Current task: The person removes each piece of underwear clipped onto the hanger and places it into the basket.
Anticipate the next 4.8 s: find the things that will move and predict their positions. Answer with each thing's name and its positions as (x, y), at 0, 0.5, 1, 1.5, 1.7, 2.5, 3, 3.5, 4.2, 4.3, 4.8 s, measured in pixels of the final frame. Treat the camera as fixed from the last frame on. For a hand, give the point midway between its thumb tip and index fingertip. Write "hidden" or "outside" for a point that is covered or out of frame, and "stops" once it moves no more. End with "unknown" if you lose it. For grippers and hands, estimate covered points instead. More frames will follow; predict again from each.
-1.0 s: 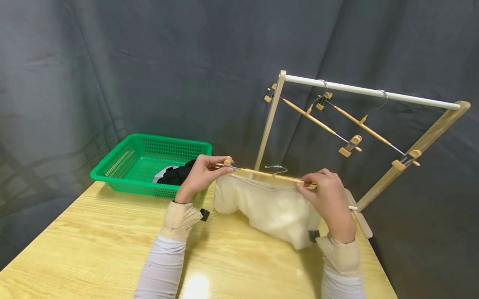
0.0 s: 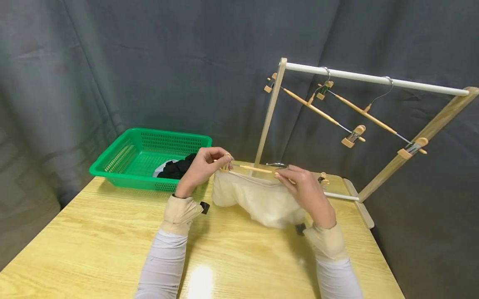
cream underwear: (260, 198) (261, 211) (261, 227) (262, 229) (261, 229) (266, 220) (267, 219) (266, 228) stops
wooden clip hanger: (271, 172) (270, 173) (269, 174) (270, 174) (269, 175) (257, 164) (255, 164) (257, 164) (264, 171) (267, 172) (275, 177)
left hand: (234, 161) (232, 157) (238, 153) (262, 175) (262, 176) (248, 167) (247, 165) (248, 166) (258, 172) (260, 174) (268, 178)
right hand: (279, 176) (276, 177) (275, 178) (275, 178) (276, 178) (309, 164) (309, 171) (309, 171) (290, 173) (283, 176) (280, 181)

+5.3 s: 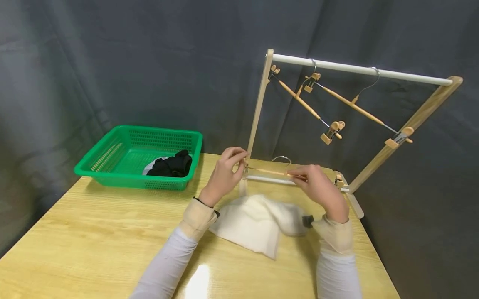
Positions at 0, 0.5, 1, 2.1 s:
wooden clip hanger: (287, 174) (310, 173) (320, 173) (353, 162)
right hand: (293, 177) (316, 176) (326, 176) (359, 165)

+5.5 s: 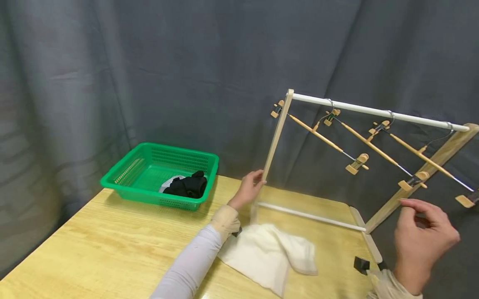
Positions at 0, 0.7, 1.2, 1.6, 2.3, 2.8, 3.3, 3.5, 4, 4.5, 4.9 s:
cream underwear: (268, 253) (268, 253) (263, 258) (261, 258) (257, 241) (248, 222) (245, 199) (242, 187) (225, 172) (198, 164) (187, 160)
left hand: (268, 177) (248, 244) (251, 248) (262, 253) (258, 226) (256, 210) (252, 194) (249, 186) (231, 168) (201, 156) (187, 149)
right hand: (418, 201) (286, 228) (267, 252) unknown

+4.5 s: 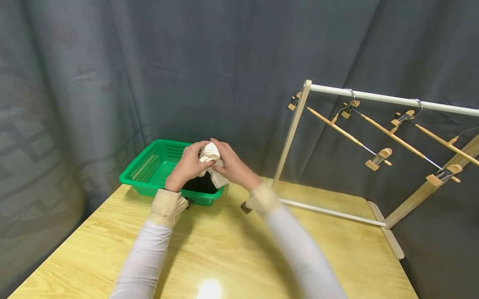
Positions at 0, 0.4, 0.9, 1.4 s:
cream underwear: (212, 161) (201, 158) (198, 169) (197, 174)
left hand: (215, 153) (200, 146) (198, 161) (199, 169)
right hand: (213, 153) (202, 145) (200, 166) (203, 182)

